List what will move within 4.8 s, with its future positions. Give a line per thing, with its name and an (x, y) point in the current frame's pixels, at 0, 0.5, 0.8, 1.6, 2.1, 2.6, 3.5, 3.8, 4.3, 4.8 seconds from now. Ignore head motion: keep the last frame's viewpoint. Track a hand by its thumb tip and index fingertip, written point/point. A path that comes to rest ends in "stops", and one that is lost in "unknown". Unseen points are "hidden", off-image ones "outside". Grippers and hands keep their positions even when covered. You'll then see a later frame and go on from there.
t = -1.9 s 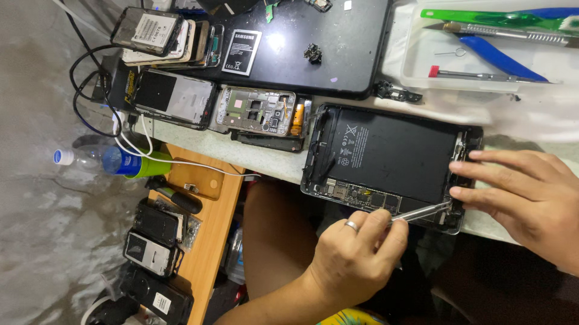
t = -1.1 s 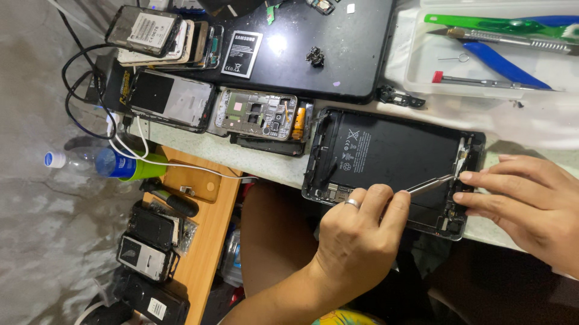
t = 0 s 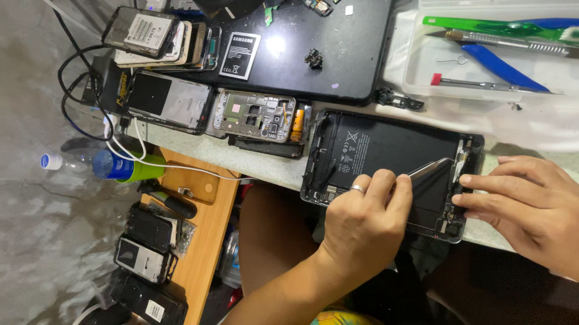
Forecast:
curved metal tweezers: (419, 172) (423, 181) (425, 178) (410, 184) (417, 195) (404, 207) (404, 207) (404, 208) (413, 211) (411, 213)
left hand: (397, 202)/(403, 175) (402, 206)/(407, 187) (406, 201)/(407, 187) (384, 203)/(392, 191) (391, 213)/(398, 203) (374, 222)/(382, 210) (374, 220)/(381, 213) (382, 222)/(387, 214) (383, 233)/(394, 213) (389, 235)/(395, 212)
right hand: (470, 218)/(459, 196) (469, 217)/(459, 195) (469, 217)/(461, 196) (475, 223)/(458, 203) (468, 220)/(458, 192) (473, 221)/(460, 195) (458, 220)/(450, 199) (458, 223)/(450, 200) (458, 222)/(453, 201) (458, 222)/(445, 186)

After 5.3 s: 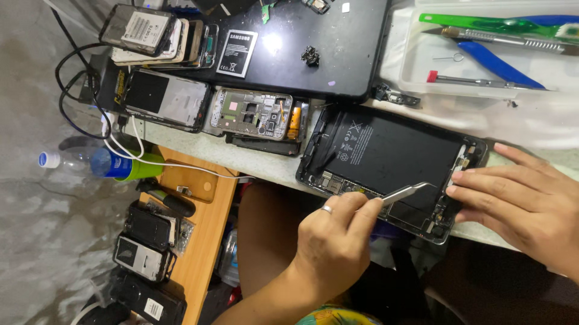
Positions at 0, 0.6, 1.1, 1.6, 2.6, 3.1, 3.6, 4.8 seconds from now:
curved metal tweezers: (396, 196) (404, 209) (405, 216) (396, 207) (404, 202) (409, 197) stops
opened black tablet: (393, 171) (393, 171) (394, 170) (395, 168) (397, 171) (400, 172) (405, 173) (399, 173)
left hand: (368, 218)/(380, 198) (375, 227)/(385, 212) (390, 246)/(388, 231) (367, 220)/(381, 204) (376, 220)/(388, 204) (388, 219)/(388, 210) (381, 217)/(388, 205) (378, 213)/(390, 197)
right hand: (462, 219)/(453, 187) (465, 221)/(455, 189) (465, 219)/(450, 188) (470, 221)/(453, 188) (469, 221)/(455, 189) (475, 224)/(462, 190) stops

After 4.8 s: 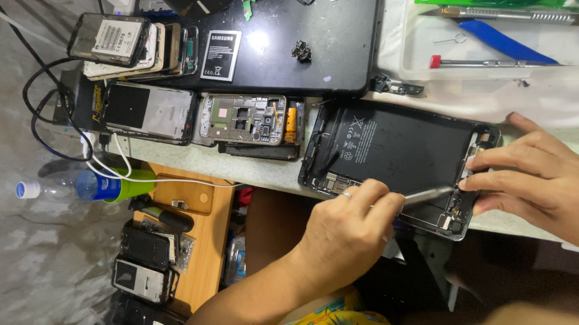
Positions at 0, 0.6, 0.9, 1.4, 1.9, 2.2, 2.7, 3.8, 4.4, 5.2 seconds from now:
curved metal tweezers: (420, 197) (421, 200) (428, 203) (441, 196) (423, 203) (421, 208) (422, 205) (409, 210) (419, 218) (423, 210)
left hand: (385, 216)/(397, 199) (380, 216)/(400, 202) (388, 224)/(408, 212) (408, 215)/(415, 200) (384, 223)/(412, 204) (392, 229)/(411, 211) (380, 225)/(411, 204) (382, 238)/(393, 214) (394, 244)/(404, 219) (392, 230)/(403, 210)
right hand: (484, 211)/(468, 182) (479, 213)/(467, 181) (478, 212)/(468, 182) (477, 206)/(467, 180) (474, 208)/(460, 182) (473, 206)/(461, 181) (475, 209)/(463, 183) (477, 213)/(461, 192) (474, 207)/(462, 191) (478, 206)/(464, 190)

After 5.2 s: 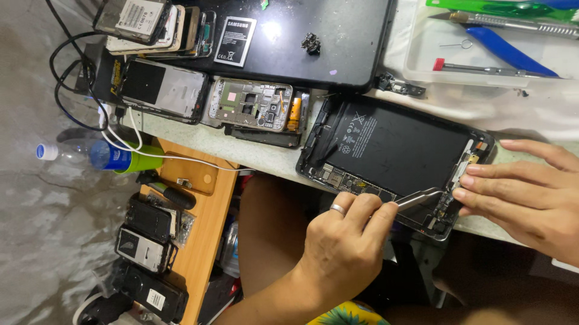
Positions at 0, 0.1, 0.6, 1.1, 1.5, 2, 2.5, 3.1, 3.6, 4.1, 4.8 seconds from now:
curved metal tweezers: (408, 202) (407, 200) (412, 202) (410, 202) (409, 207) (407, 203) (411, 202) (411, 204) (411, 200) (409, 200) (405, 191)
left hand: (378, 220)/(389, 201) (376, 219)/(388, 200) (380, 225)/(390, 202) (379, 228)/(393, 205) (385, 227)/(392, 213) (380, 226)/(390, 205) (386, 221)/(392, 209) (386, 225)/(394, 212) (378, 222)/(392, 198) (382, 220)/(394, 207) (367, 204)/(387, 193)

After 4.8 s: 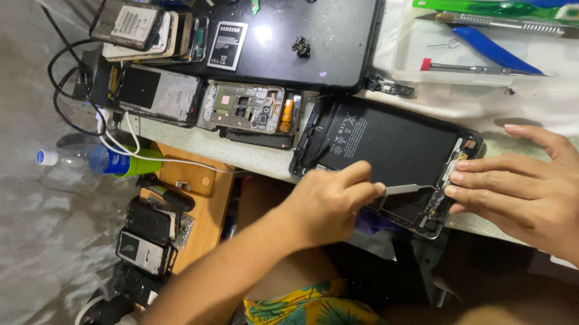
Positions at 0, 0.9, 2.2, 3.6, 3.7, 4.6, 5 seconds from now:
curved metal tweezers: (397, 190) (403, 181) (393, 191) (447, 149) (441, 129) (500, 248) (500, 253)
left hand: (360, 203)/(379, 192) (374, 191)/(381, 185) (370, 202)/(374, 191) (436, 155)/(435, 148) (439, 149)/(434, 142) (464, 207)/(461, 188) (461, 208)/(452, 200)
right hand: (459, 208)/(452, 195) (464, 206)/(451, 194) (463, 208)/(455, 188) (458, 229)/(454, 193) (459, 229)/(453, 194) (488, 230)/(469, 203) (496, 202)/(456, 167)

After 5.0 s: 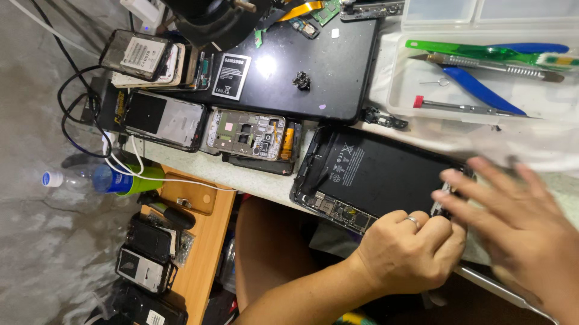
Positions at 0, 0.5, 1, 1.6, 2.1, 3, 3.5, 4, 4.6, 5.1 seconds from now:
curved metal tweezers: (491, 284) (375, 229) (382, 237) (387, 245) (379, 256) (381, 257) (388, 254) (391, 260) (392, 257) (376, 254)
opened black tablet: (383, 190) (391, 202) (385, 196) (386, 198) (382, 195) (383, 194) (385, 193) (385, 196) stops
left hand: (454, 238)/(445, 229) (367, 243)/(361, 219) (355, 253)/(364, 236) (357, 264)/(367, 250) (351, 279)/(360, 261) (357, 276)/(363, 262) (361, 274)/(369, 263) (367, 273)/(374, 267) (365, 273)/(371, 261) (353, 270)/(357, 261)
right hand: (489, 230)/(450, 196) (483, 241)/(446, 214) (475, 244)/(440, 222) (478, 243)/(439, 220) (465, 248)/(426, 224) (454, 245)/(432, 230) (465, 254)/(430, 229) (466, 253)/(433, 233) stops

